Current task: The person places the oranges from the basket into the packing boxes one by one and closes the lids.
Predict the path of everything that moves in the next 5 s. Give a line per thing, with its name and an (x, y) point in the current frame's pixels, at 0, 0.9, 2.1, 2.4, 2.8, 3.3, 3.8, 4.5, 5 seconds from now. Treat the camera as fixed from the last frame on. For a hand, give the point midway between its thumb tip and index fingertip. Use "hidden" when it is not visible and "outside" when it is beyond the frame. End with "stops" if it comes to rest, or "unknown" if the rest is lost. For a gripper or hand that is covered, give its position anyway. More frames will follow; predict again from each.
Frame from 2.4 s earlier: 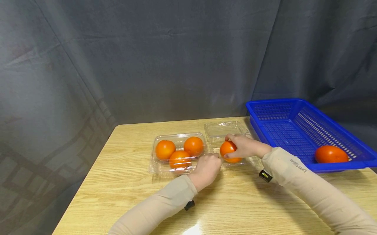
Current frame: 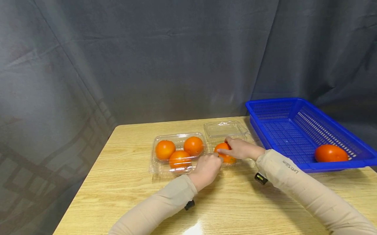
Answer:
right hand: (225, 150) (225, 150) (225, 151) (224, 150) (224, 150) (224, 150) (226, 147) (231, 142) (237, 140)

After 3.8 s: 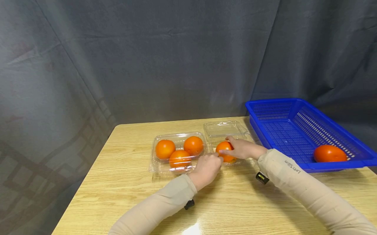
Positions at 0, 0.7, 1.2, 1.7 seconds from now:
right hand: (226, 146) (231, 142) (237, 140) (242, 136)

